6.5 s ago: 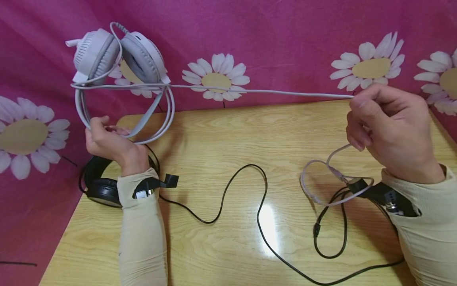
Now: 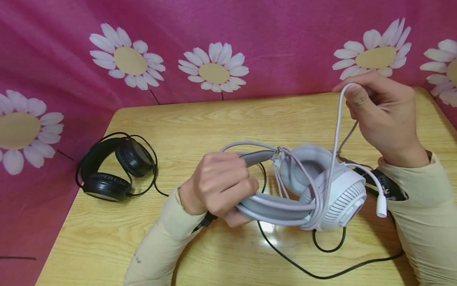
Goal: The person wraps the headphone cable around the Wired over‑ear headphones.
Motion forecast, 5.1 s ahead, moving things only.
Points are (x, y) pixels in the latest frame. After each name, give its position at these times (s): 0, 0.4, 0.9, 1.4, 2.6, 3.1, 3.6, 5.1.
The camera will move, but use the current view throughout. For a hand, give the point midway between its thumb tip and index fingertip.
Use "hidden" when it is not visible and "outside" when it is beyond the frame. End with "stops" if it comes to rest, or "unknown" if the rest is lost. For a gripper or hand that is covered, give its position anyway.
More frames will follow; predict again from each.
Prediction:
white over-ear headset with cable: (303, 189) (308, 197) (312, 201) (308, 198) (294, 186) (290, 142) (258, 102) (224, 86)
left hand: (256, 191) (255, 199) (253, 201) (244, 196) (234, 180) (219, 151) (202, 129) (186, 113)
right hand: (341, 90) (319, 104) (294, 127) (288, 133) unknown

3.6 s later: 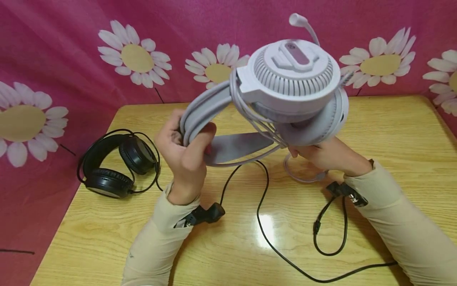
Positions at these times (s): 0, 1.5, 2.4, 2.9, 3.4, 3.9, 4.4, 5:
white over-ear headset with cable: (266, 103) (232, 87) (207, 78) (205, 77) (206, 78) (201, 77) (193, 75) (191, 76)
left hand: (211, 128) (194, 112) (174, 108) (172, 108) (173, 108) (170, 107) (166, 108) (166, 108)
right hand: (293, 146) (289, 145) (306, 136) (321, 131) (336, 132) (349, 142) (333, 142) (317, 161)

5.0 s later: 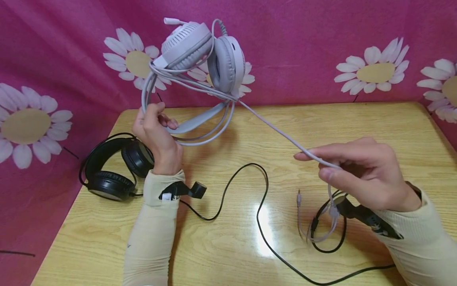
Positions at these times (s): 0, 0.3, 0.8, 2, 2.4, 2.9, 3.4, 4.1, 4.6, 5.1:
white over-ear headset with cable: (194, 81) (202, 84) (194, 82) (238, 100) (255, 108) (275, 125) (289, 138) (289, 146) (295, 158) (303, 175)
left hand: (169, 111) (174, 110) (170, 110) (208, 117) (222, 123) (240, 135) (252, 145) (254, 151) (256, 162) (258, 173)
right hand: (315, 163) (304, 177) (315, 163) (306, 151) (308, 150) (311, 148) (321, 137) (334, 125) (334, 123) (349, 127)

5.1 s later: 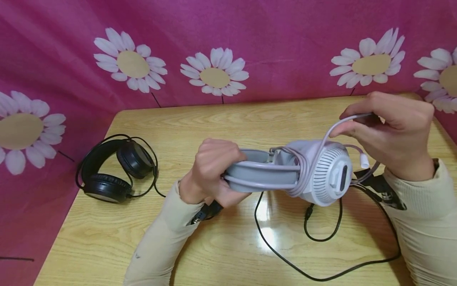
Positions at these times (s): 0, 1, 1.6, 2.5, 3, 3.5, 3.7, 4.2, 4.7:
white over-ear headset with cable: (296, 172) (307, 198) (312, 207) (313, 185) (295, 120) (262, 98) (256, 93) (241, 89) (226, 85)
left hand: (251, 172) (251, 192) (251, 200) (232, 176) (210, 150) (201, 137) (200, 134) (192, 130) (184, 125)
right hand: (342, 122) (324, 105) (304, 117) (282, 125) (429, 75) (295, 122) (292, 122) (286, 131) (288, 133)

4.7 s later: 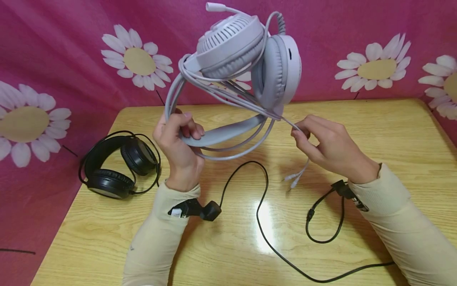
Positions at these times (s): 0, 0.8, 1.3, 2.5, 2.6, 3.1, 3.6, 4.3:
white over-ear headset with cable: (234, 84) (221, 81) (228, 86) (259, 109) (262, 112) (273, 121) (277, 125) (287, 132)
left hand: (191, 123) (187, 116) (193, 117) (225, 123) (228, 125) (239, 130) (244, 133) (256, 141)
right hand: (295, 135) (291, 147) (286, 155) (284, 155) (288, 156) (293, 153) (296, 143) (300, 139)

